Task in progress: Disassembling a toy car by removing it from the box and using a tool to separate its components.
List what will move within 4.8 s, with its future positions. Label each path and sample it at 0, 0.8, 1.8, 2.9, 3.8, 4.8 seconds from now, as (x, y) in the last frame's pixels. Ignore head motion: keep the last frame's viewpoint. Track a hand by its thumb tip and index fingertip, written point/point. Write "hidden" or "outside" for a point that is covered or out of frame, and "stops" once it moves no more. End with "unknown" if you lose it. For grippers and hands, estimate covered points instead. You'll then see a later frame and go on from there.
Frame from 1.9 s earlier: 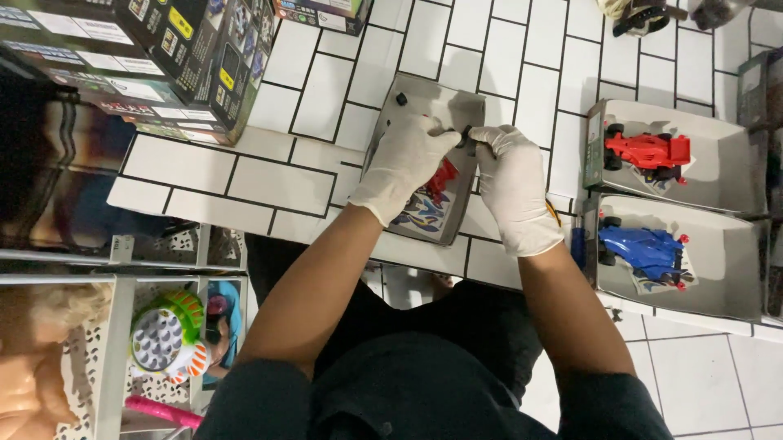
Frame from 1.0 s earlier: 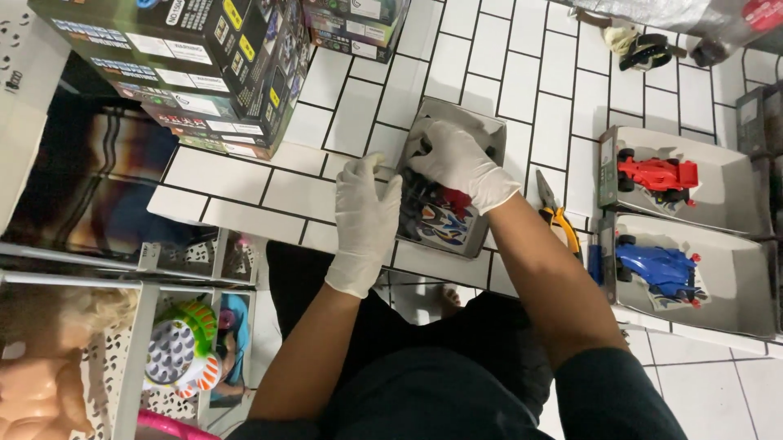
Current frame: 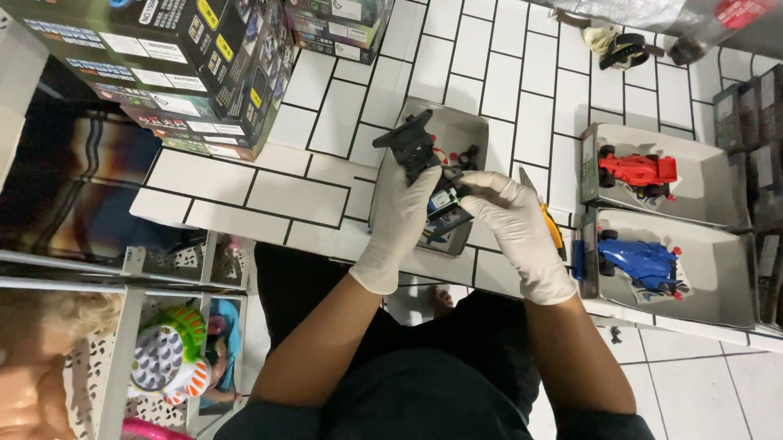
black toy car chassis: (427, 174) (426, 175) (408, 157) (410, 183) (403, 158) (403, 158)
black wheel with metal axle: (465, 187) (493, 194) (470, 184) (467, 179) (459, 182) (464, 176)
left hand: (464, 166)/(452, 163) (457, 163)/(446, 159) (429, 170)/(397, 144) (397, 143)/(397, 132) (456, 174)/(456, 165) (460, 171)/(461, 174)
right hand: (451, 199)/(456, 175) (508, 175)/(498, 177) (451, 184)/(451, 179) (457, 187)/(451, 196) (451, 183)/(455, 165) (465, 175)/(465, 165)

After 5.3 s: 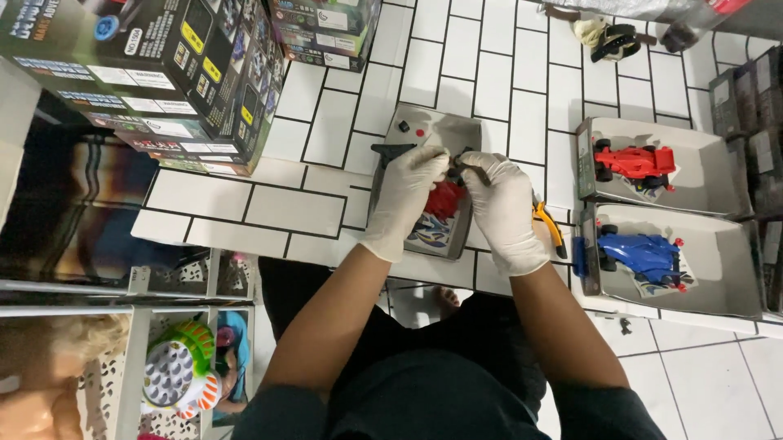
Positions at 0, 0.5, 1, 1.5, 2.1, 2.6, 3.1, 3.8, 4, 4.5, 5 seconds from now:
black toy car chassis: (387, 161) (399, 192) (394, 190) (399, 189) (402, 181) (413, 174) (414, 182) (405, 181) (392, 176) (395, 178) (405, 184)
left hand: (450, 155)/(445, 150) (394, 152)/(391, 139) (392, 174)/(392, 158) (390, 175)/(388, 159) (402, 162)/(395, 140) (419, 159)/(414, 143) (415, 168)/(413, 153) (399, 160)/(396, 144) (388, 153)/(385, 137) (392, 164)/(384, 145) (409, 174)/(403, 156)
right hand: (465, 172)/(460, 159) (424, 184)/(420, 177) (401, 180)/(402, 166) (445, 170)/(448, 159) (410, 161)/(411, 146) (422, 161)/(417, 148) (421, 169)/(415, 156) (428, 170)/(425, 160) (438, 156)/(433, 138) (449, 163)/(441, 134) (418, 172)/(419, 166)

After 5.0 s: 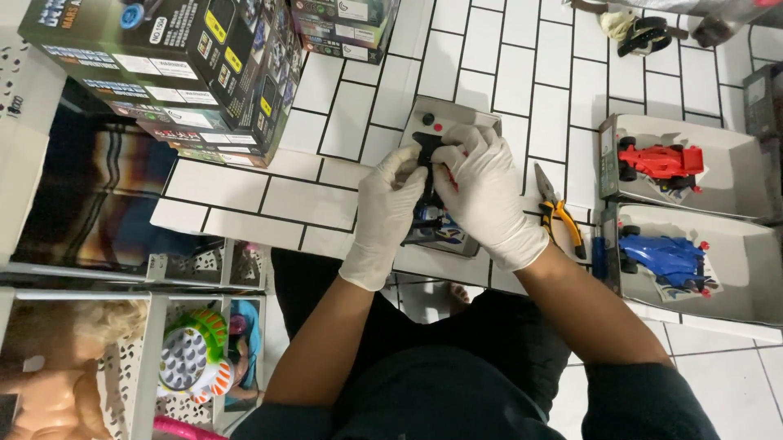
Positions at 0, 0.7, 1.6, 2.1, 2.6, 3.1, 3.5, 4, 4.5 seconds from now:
black toy car chassis: (427, 181) (428, 180) (412, 174) (424, 175) (433, 182) (426, 180) (426, 168) stops
yellow-handled pliers: (554, 210) (554, 210) (554, 210) (554, 210) (554, 210) (554, 210) (554, 210) (559, 210) (505, 240)
small silver motor: hidden hidden (411, 200) (421, 200) (446, 206) (472, 211) (461, 196) stops
left hand: (429, 171)/(423, 152) (429, 168)/(423, 150) (401, 160)/(396, 143) (413, 158)/(407, 138) (428, 165)/(424, 147) (427, 171)/(410, 145) (470, 202)/(469, 198) (459, 188)/(464, 188) (446, 193)/(479, 190)
right hand: (438, 168)/(439, 162) (441, 168)/(437, 165) (461, 161)/(464, 157) (438, 204)/(436, 199) (444, 213)/(449, 208) (485, 204)/(476, 192) (527, 198)/(539, 168) (554, 229)/(558, 210) (523, 267)/(502, 233)

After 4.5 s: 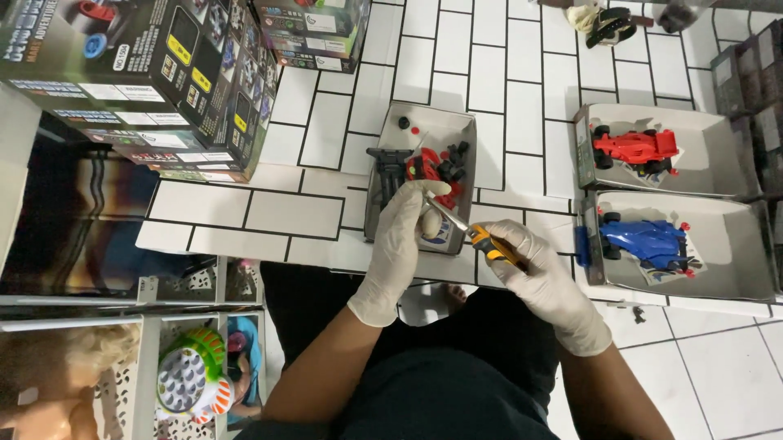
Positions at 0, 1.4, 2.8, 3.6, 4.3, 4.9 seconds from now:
yellow-handled pliers: (478, 236) (453, 234) (462, 226) (449, 228) (521, 211) (528, 204)
small silver motor: (427, 196) hidden hidden hidden hidden (441, 132)
left hand: (415, 194)/(447, 189) (416, 169)/(434, 174) (414, 160)/(438, 165) (416, 161)/(434, 168) (435, 142)/(424, 128) (386, 188)/(357, 170)
right hand: (498, 261)/(476, 229) (450, 257)/(443, 211) (458, 247)/(451, 206) (443, 244)/(441, 204) (514, 221)/(529, 204) (509, 226)/(532, 194)

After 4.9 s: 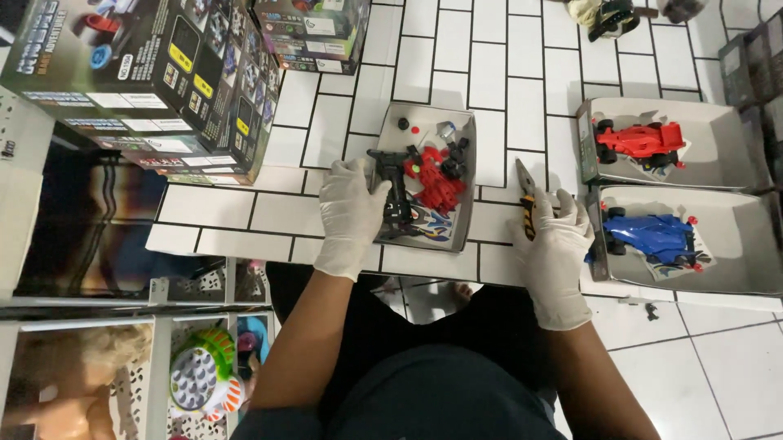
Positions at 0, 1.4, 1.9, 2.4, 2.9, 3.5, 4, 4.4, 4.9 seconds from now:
black toy car chassis: (393, 191) (405, 181) (397, 184) (396, 181) (388, 172) (388, 177) (389, 171) (402, 170) (405, 168)
left hand: (389, 188)/(360, 170) (406, 176)/(394, 156) (403, 176)/(387, 153) (401, 176)/(387, 154) (393, 166)/(378, 149) (399, 171)/(385, 152) (400, 168)/(384, 150) (410, 166)/(398, 146) (410, 164)/(397, 143)
right hand: (513, 224)/(536, 191) (416, 233)/(413, 195) (413, 226)/(409, 214) (407, 226)/(410, 214) (414, 203)/(406, 184) (405, 201)/(404, 192) (409, 195)/(413, 189) (410, 198)/(413, 187) (413, 189)/(418, 178)

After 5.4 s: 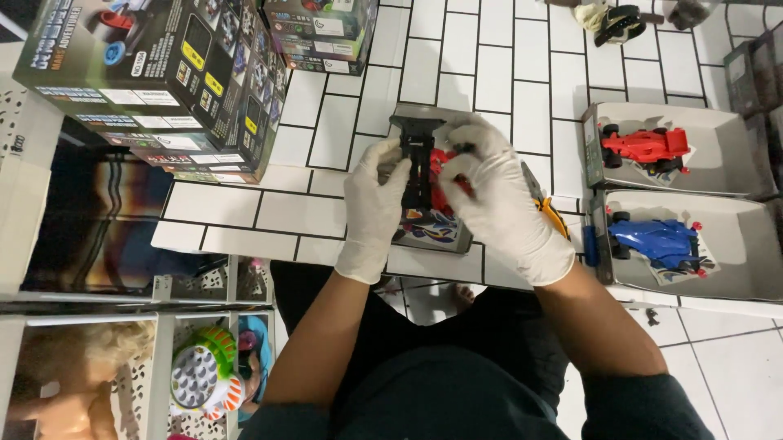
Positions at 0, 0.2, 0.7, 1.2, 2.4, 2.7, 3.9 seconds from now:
grey cardboard box tray: (434, 177) (434, 177) (432, 177) (448, 174) (458, 164) (369, 135) (409, 199)
black toy car chassis: (416, 166) (419, 177) (423, 195) (423, 195) (423, 195) (423, 195) hidden
box lid with blue car picture: hidden hidden hidden hidden (463, 239) (463, 239) (506, 104)
left hand: (413, 161)/(405, 141) (423, 162)/(410, 146) (391, 179)/(374, 156) (404, 177)/(392, 158) (405, 151)/(398, 147) (326, 127)/(316, 114) (395, 188)/(388, 124)
right hand: (437, 178)/(439, 176) (459, 162)/(454, 158) (467, 195)/(482, 196) (491, 182)/(495, 185) (518, 152)/(521, 152) (410, 139)/(416, 125) (607, 179)/(658, 133)

